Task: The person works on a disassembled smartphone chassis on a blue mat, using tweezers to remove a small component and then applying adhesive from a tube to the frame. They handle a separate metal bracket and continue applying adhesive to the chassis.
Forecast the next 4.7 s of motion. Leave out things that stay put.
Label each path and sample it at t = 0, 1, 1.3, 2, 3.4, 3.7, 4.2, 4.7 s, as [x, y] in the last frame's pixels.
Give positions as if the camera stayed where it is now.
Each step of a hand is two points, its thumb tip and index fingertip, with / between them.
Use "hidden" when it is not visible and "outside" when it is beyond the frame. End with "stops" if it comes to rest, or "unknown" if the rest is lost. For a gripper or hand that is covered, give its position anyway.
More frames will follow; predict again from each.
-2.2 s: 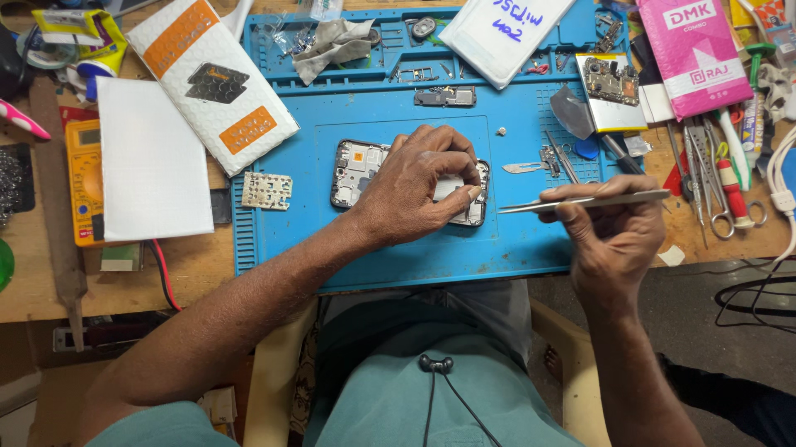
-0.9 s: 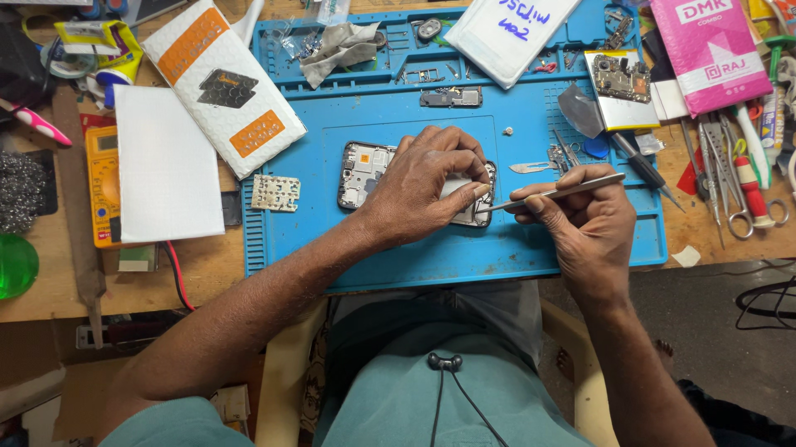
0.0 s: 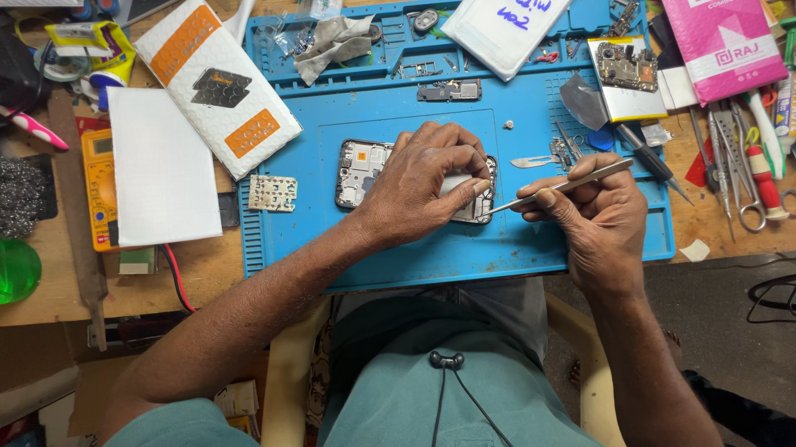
metal tweezers: [557, 187] [568, 199] [556, 194] [557, 192] [570, 197] [567, 221] [597, 206] [601, 198]
small thin black wire component: hidden hidden hidden hidden [489, 166] [481, 153] [496, 140] [523, 122]
left hand: [487, 189]/[478, 188] [489, 185]/[478, 183] [494, 188]/[486, 181] [491, 187]/[484, 180] [489, 172]/[477, 174] [476, 150]/[470, 159] [484, 137]/[476, 141] [496, 106]/[505, 101]
right hand: [545, 189]/[571, 174] [549, 204]/[580, 187] [541, 199]/[570, 179] [540, 194]/[569, 174] [551, 202]/[585, 187] [540, 222]/[570, 223] [578, 209]/[614, 204] [584, 202]/[617, 195]

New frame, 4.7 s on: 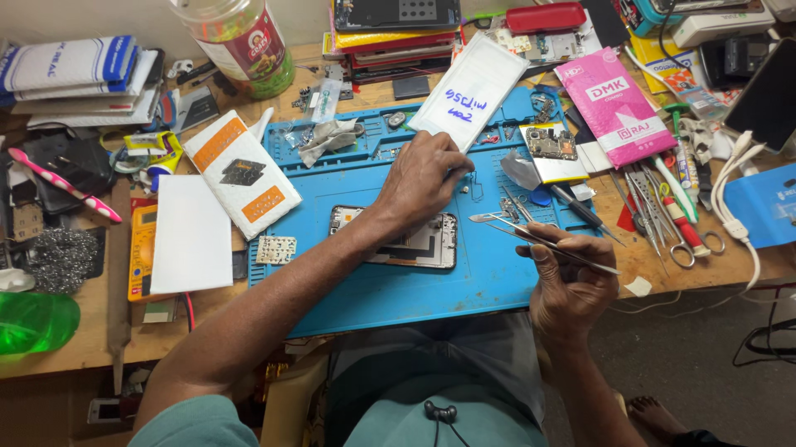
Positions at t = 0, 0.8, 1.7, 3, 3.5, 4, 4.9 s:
metal tweezers: [551, 245] [545, 242] [491, 140] hidden hidden hidden hidden
phone chassis with dark strips and orange flex cable: [394, 237] [394, 237] [394, 237] [394, 237] [394, 237] [394, 237] [330, 205]
silver phone frame with cutouts: hidden hidden hidden hidden [437, 183] [538, 198] [494, 213]
white sleeve with blue handwriting: [469, 93] [469, 93] [476, 94] [466, 114] [342, 165] [240, 207] [237, 220]
left hand: [460, 176]/[467, 172] [442, 153]/[456, 135] [466, 97]/[454, 45] [460, 140]/[452, 15] unknown
right hand: [538, 248]/[563, 241] [532, 246]/[558, 237] [473, 152]/[482, 141] [503, 185]/[489, 189] [480, 214]/[468, 218] [591, 235]/[595, 231] [553, 245]/[558, 220]

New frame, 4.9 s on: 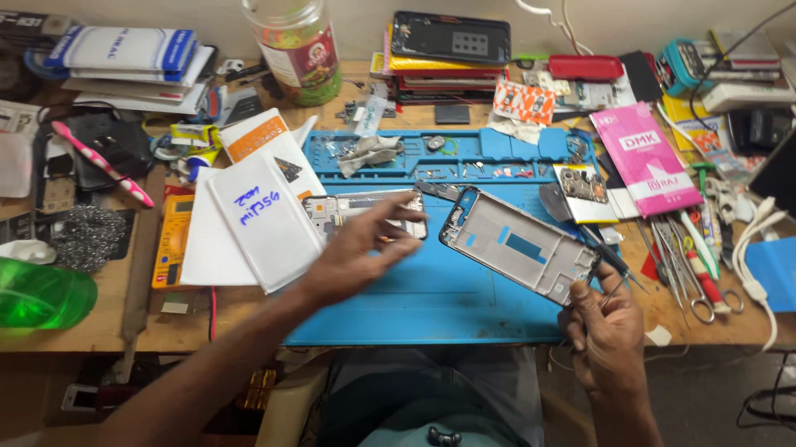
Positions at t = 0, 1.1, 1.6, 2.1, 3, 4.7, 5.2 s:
metal tweezers: hidden [622, 378] [586, 319] [614, 279] [547, 283] stops
silver phone frame with cutouts: [519, 246] [431, 273] [450, 281] stops
left hand: [412, 245]/[412, 196] [462, 275]/[468, 230] [439, 317]/[447, 246] [443, 306]/[451, 242] [390, 327]/[395, 266] outside outside
right hand: [574, 285]/[580, 261] [696, 350]/[622, 352] [556, 312]/[565, 297] [580, 283]/[590, 253] [625, 286]/[642, 266] unknown

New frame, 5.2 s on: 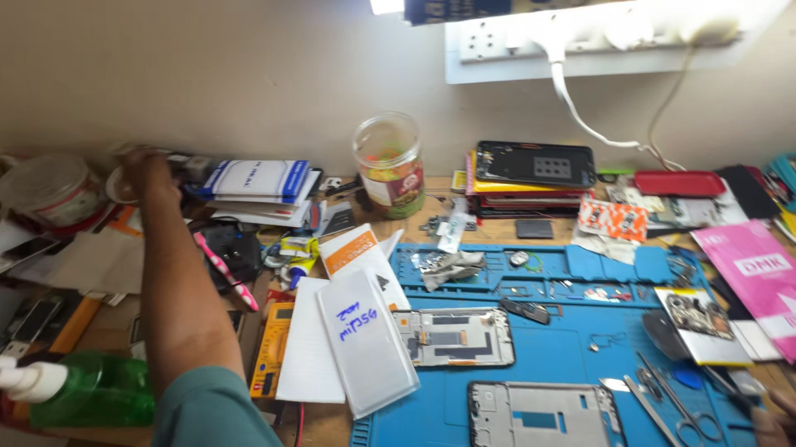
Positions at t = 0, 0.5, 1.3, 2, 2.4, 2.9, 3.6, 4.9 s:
adhesive carton: [180, 164] [395, 117] [600, 315] [583, 318] [580, 320] [586, 323] [692, 247] [616, 303]
left hand: [130, 111]/[93, 105] [420, 210]/[372, 114] [599, 363]/[633, 304] [567, 333]/[605, 308] [560, 328]/[609, 310] [569, 335]/[614, 323] [725, 342]/[714, 340] [600, 319]/[634, 294]
right hand: [737, 401]/[754, 392] [747, 402]/[763, 390] [654, 377]/[686, 328] [661, 362]/[650, 321] [652, 369]/[648, 325] [656, 370]/[649, 319] [690, 353]/[644, 310] [687, 375]/[680, 362]

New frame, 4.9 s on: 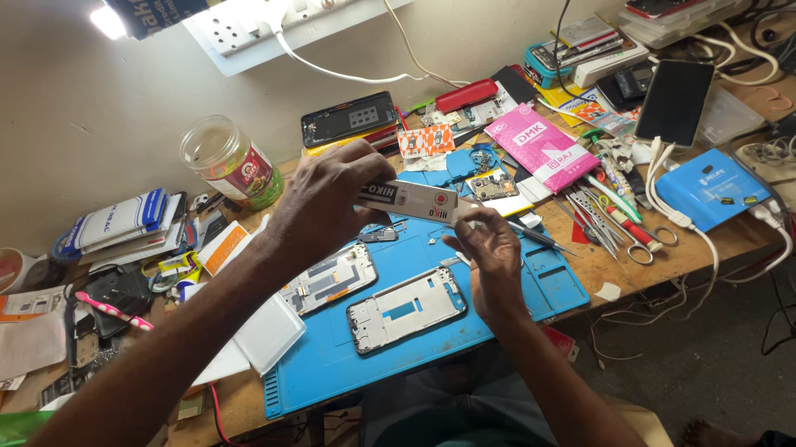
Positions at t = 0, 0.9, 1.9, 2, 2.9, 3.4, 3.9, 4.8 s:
adhesive carton: [398, 197] [405, 219] [529, 387] hidden hidden hidden hidden hidden
white adhesive tube: hidden hidden [739, 267] [734, 295] [571, 349] [498, 365] [506, 356] [534, 263]
left hand: [379, 211]/[386, 183] [389, 224]/[395, 203] [538, 372]/[551, 359] [533, 324]/[544, 315] [485, 368]/[478, 362] [433, 393]/[420, 375] [425, 358]/[416, 354] [418, 349]/[417, 330]
right hand: [459, 227]/[460, 221] [455, 228]/[446, 223] outside outside [611, 362]/[590, 343] [541, 353]/[511, 349] [542, 357]/[514, 333] [534, 252]/[522, 248]

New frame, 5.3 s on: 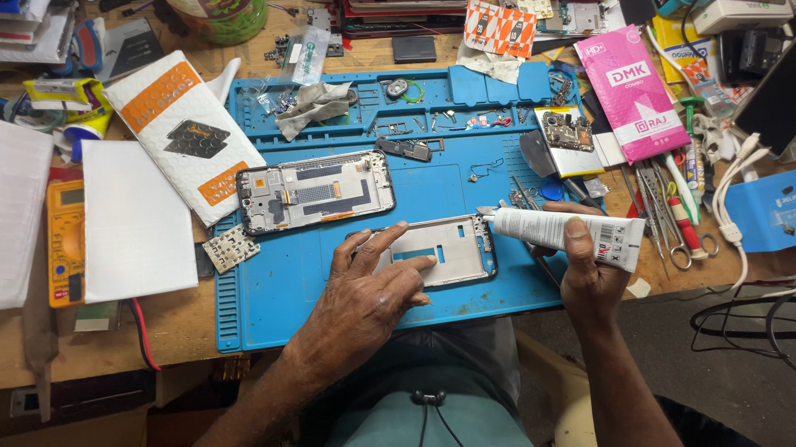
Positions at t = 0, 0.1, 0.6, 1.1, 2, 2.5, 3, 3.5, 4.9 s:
white adhesive tube: [566, 233] [565, 234] [562, 233] [563, 235] [566, 240] [564, 239] [565, 236] [569, 237] [605, 208]
left hand: [429, 306]/[429, 273] [429, 305]/[429, 275] [429, 306]/[428, 275] [428, 304]/[429, 275] [428, 307]/[430, 272] [426, 307]/[430, 272] [427, 305]/[429, 276] [426, 304]/[425, 278] [442, 296]/[429, 228]
right hand: [574, 225]/[555, 210] [572, 224]/[554, 210] [568, 226]/[549, 212] [570, 226]/[549, 215] [570, 230]/[551, 218] [569, 230]/[552, 216] [570, 227]/[552, 215] [577, 228]/[558, 216] [647, 192]/[607, 193]

